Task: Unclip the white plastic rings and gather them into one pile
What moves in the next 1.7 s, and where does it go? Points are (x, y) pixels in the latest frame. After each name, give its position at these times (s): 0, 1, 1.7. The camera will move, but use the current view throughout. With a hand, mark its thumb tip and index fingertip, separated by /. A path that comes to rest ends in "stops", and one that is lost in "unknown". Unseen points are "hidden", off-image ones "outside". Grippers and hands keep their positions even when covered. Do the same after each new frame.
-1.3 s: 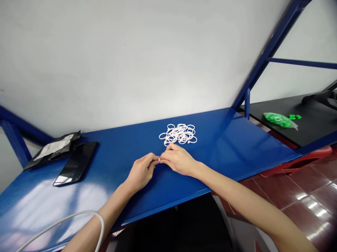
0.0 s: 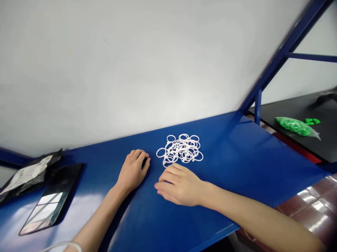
white plastic ring: (161, 153) (161, 153) (154, 158)
right hand: (158, 190)/(158, 187) (162, 179)/(162, 177) (168, 165)/(165, 161)

